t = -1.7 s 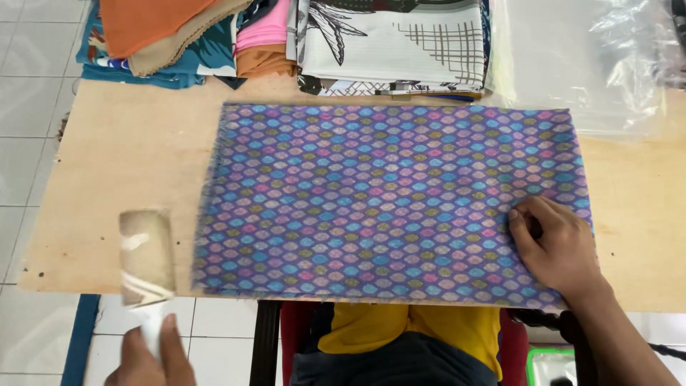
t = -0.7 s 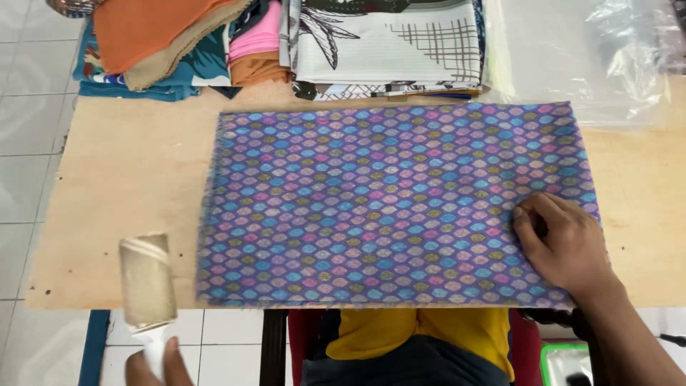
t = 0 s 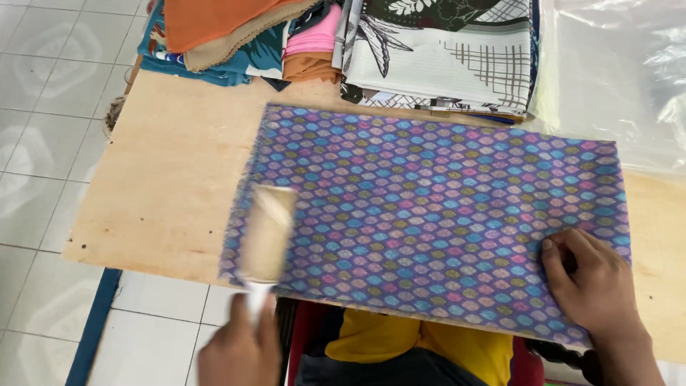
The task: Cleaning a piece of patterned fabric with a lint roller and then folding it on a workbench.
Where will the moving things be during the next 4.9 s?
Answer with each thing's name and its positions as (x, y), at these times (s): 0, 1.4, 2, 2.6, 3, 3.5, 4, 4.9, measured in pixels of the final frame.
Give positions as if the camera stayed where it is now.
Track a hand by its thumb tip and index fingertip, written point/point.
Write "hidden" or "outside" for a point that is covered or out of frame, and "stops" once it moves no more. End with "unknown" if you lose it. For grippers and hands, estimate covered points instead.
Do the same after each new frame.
lint roller with white handle: (267, 247) (215, 249) (203, 240) (265, 264) (255, 246) (178, 286) (571, 321) (589, 328)
left hand: (275, 301)/(253, 301) (224, 298)/(200, 324) (228, 287)/(202, 300) (258, 311)/(250, 330) (271, 298)/(263, 293) (253, 324)/(278, 320) (525, 376)/(529, 337) (336, 243)/(345, 233)
right hand: (549, 246)/(553, 250) (551, 246)/(553, 250) (551, 249)/(555, 253) (554, 244)/(556, 249) (554, 242)/(557, 248) (549, 284)/(547, 273) (511, 384)/(480, 358) (629, 372)/(648, 368)

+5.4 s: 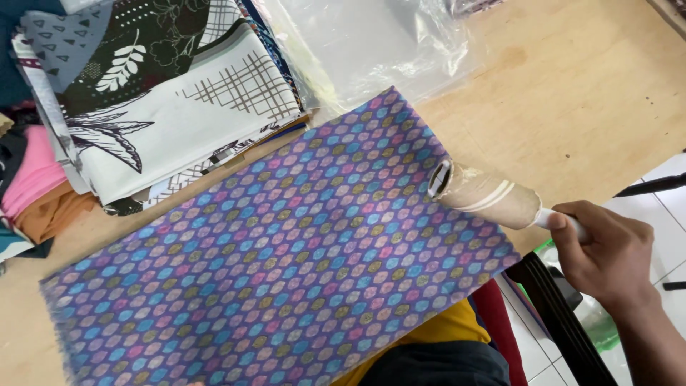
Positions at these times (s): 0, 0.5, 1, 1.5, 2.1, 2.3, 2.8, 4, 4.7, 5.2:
lint roller with white handle: (497, 199) (486, 194) (408, 149) (397, 136) (398, 160) (387, 128) (404, 159) (412, 138) (398, 120) (421, 133)
right hand: (555, 214)/(552, 219) (552, 193)/(566, 230) (441, 96)/(460, 109) (431, 80)/(441, 94) (423, 90)/(427, 107) (427, 74)/(429, 96) (431, 91)/(435, 105) (451, 81)/(452, 92) (437, 63)/(446, 85) (458, 64)/(477, 82)

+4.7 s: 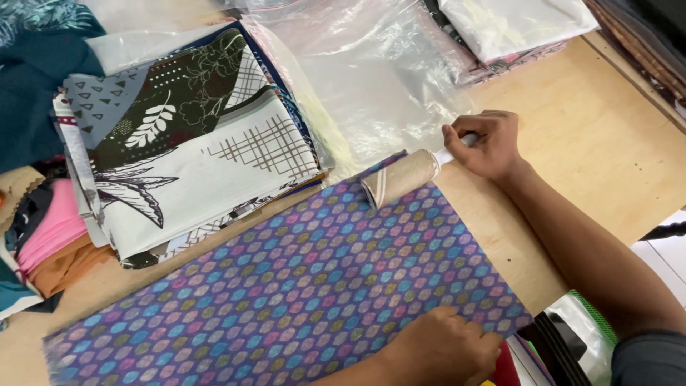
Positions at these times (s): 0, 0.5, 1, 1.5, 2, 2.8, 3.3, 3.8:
lint roller with white handle: (408, 175) (431, 187) (425, 184) (404, 148) (419, 185) (418, 179) (407, 153) (438, 189)
right hand: (446, 127)/(453, 145) (465, 128)/(482, 145) (462, 128)/(479, 146) (459, 112)/(472, 134) (451, 133)/(463, 151) (452, 129)/(472, 149) (461, 113)/(475, 136) (466, 132)/(478, 149)

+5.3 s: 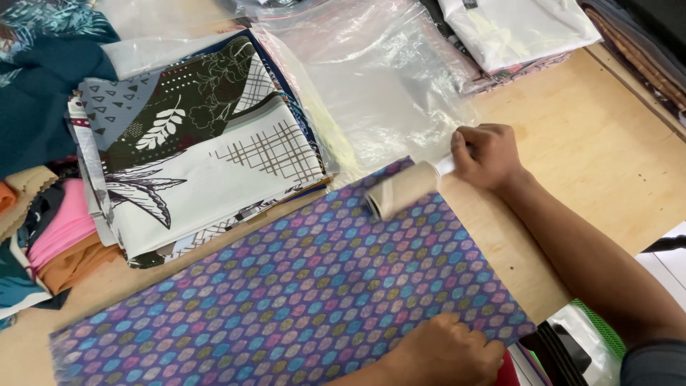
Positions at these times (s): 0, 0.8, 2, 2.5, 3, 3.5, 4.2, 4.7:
lint roller with white handle: (411, 187) (410, 175) (433, 206) (406, 166) (441, 220) (413, 180) (412, 176) (435, 206)
right hand: (457, 136)/(470, 157) (463, 129)/(466, 149) (462, 150)/(473, 161) (462, 134)/(466, 152) (472, 157)/(469, 166) (466, 142)/(462, 152) (466, 139)/(461, 148) (474, 151)/(468, 161)

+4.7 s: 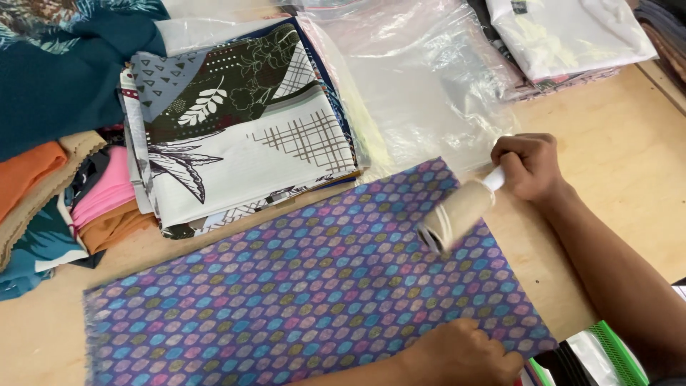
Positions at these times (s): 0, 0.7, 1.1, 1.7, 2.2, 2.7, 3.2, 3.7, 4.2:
lint roller with white handle: (463, 211) (451, 199) (457, 211) (439, 176) (462, 214) (444, 179) (447, 182) (450, 202) (440, 166)
left hand: (501, 361)/(492, 371) (496, 359)/(485, 374) (500, 358)/(484, 373) (498, 358)/(485, 373) (502, 363)/(490, 371) (510, 367)/(495, 369) (495, 362)/(492, 366) (496, 359)/(496, 359) (498, 366)/(503, 362)
right hand: (510, 160)/(502, 169) (511, 153)/(500, 165) (511, 161)/(503, 170) (511, 149)/(498, 157) (511, 162)/(504, 168) (507, 143)/(497, 156) (511, 146)/(497, 159) (499, 152)/(491, 163) (509, 138)/(494, 147)

